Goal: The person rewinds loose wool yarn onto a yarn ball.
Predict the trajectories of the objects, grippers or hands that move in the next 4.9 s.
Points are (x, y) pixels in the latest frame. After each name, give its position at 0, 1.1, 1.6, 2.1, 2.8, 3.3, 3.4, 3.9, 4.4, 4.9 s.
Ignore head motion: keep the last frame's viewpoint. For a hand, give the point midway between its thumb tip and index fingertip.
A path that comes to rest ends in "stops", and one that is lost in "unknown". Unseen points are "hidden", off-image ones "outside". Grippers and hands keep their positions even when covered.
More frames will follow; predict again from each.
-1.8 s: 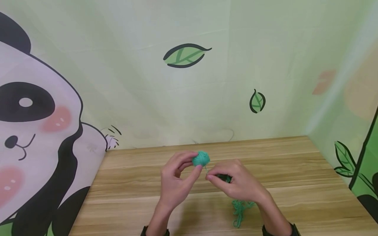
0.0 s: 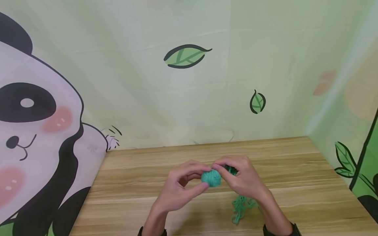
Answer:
teal yarn ball: (211, 178) (165, 148) (146, 144) (151, 145) (201, 162) (208, 168) (211, 170) (197, 156) (203, 161) (216, 175)
loose tangled teal yarn: (242, 205) (243, 196) (243, 194) (245, 193) (241, 195) (238, 194) (238, 194) (247, 187) (234, 198) (236, 198)
left hand: (205, 172) (163, 146) (146, 143) (150, 144) (195, 159) (200, 164) (202, 166) (192, 155) (199, 160) (208, 172)
right hand: (209, 165) (221, 152) (250, 138) (275, 143) (203, 156) (203, 159) (202, 160) (198, 173) (205, 168) (213, 159)

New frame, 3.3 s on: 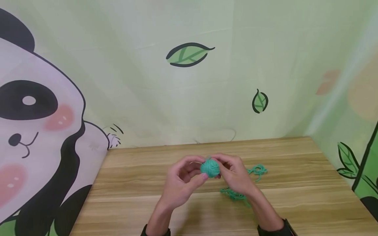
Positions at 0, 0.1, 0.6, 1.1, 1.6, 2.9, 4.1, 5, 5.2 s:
teal yarn ball: (210, 168) (212, 170) (199, 156) (205, 160) (217, 175) (203, 158) (213, 173) (204, 159) (205, 160)
loose tangled teal yarn: (240, 194) (240, 194) (249, 187) (236, 198) (238, 198) (237, 203) stops
left hand: (202, 164) (204, 165) (194, 154) (201, 159) (210, 171) (198, 157) (205, 169) (198, 157) (200, 159)
right hand: (205, 159) (204, 160) (199, 172) (207, 168) (215, 158) (206, 172) (211, 160) (205, 171) (210, 168)

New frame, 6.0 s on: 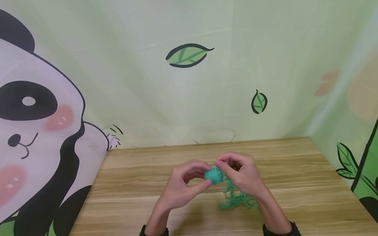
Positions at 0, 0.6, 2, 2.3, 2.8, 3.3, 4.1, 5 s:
teal yarn ball: (214, 176) (206, 164) (214, 174) (215, 177) (207, 165) (205, 162) stops
left hand: (207, 172) (199, 162) (207, 171) (207, 172) (200, 158) stops
right hand: (213, 161) (206, 166) (213, 164) (214, 163) (208, 164) (207, 166) (206, 164) (208, 172)

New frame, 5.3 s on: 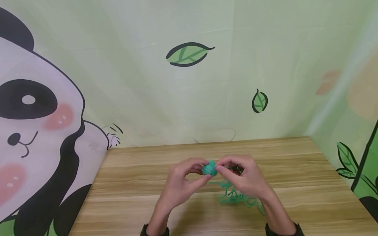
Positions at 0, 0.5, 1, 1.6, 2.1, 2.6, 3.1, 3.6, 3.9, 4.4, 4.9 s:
teal yarn ball: (210, 169) (215, 175) (208, 165) (204, 159) (205, 162) (211, 171) (215, 178) (204, 166) (188, 155) (165, 146) (160, 145)
loose tangled teal yarn: (239, 198) (240, 198) (238, 199) (237, 203) (239, 203) (242, 199) (241, 197) (242, 197) (245, 196) (248, 195) (254, 191)
left hand: (206, 166) (208, 172) (203, 163) (199, 157) (202, 159) (207, 168) (209, 173) (198, 163) (184, 154) (163, 144) (158, 143)
right hand: (213, 165) (213, 161) (207, 166) (204, 174) (210, 175) (211, 167) (212, 165) (212, 160) (214, 158) (230, 148) (266, 142)

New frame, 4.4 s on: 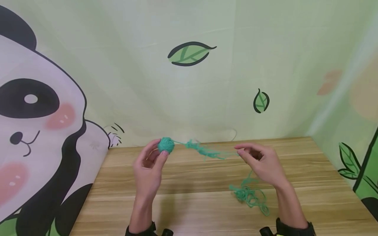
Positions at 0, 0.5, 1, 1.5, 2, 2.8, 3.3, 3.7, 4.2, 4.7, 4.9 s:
teal yarn ball: (167, 146) (161, 144) (181, 152) (194, 158) (172, 147) (156, 143) (179, 150) (197, 161) (204, 165) (204, 163) (199, 158)
loose tangled teal yarn: (249, 195) (255, 191) (262, 194) (262, 186) (255, 195) (260, 191) (260, 190) (259, 193) (261, 186) stops
left hand: (165, 144) (160, 143) (177, 151) (189, 156) (170, 146) (154, 141) (175, 149) (193, 158) (198, 162) (198, 160) (194, 157)
right hand: (232, 148) (267, 143) (271, 156) (202, 157) (214, 158) (281, 153) (272, 152) (220, 148) (207, 161) (204, 168) (201, 171)

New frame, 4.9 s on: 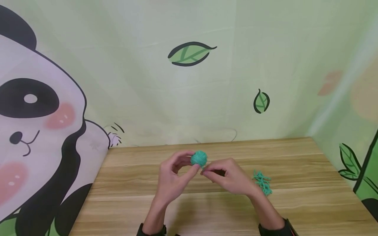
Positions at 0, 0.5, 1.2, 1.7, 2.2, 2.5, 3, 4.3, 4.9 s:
teal yarn ball: (199, 159) (203, 162) (215, 178) (209, 168) (205, 162) (209, 167) (215, 180) (205, 162) (217, 179)
loose tangled teal yarn: (262, 185) (263, 185) (256, 198) (258, 192) (256, 201) (256, 202) (255, 199) (256, 204) (255, 199)
left hand: (194, 157) (198, 159) (209, 174) (203, 165) (200, 159) (204, 165) (209, 176) (200, 160) (211, 175)
right hand: (201, 171) (205, 172) (213, 163) (208, 165) (207, 173) (210, 169) (213, 165) (206, 174) (213, 162)

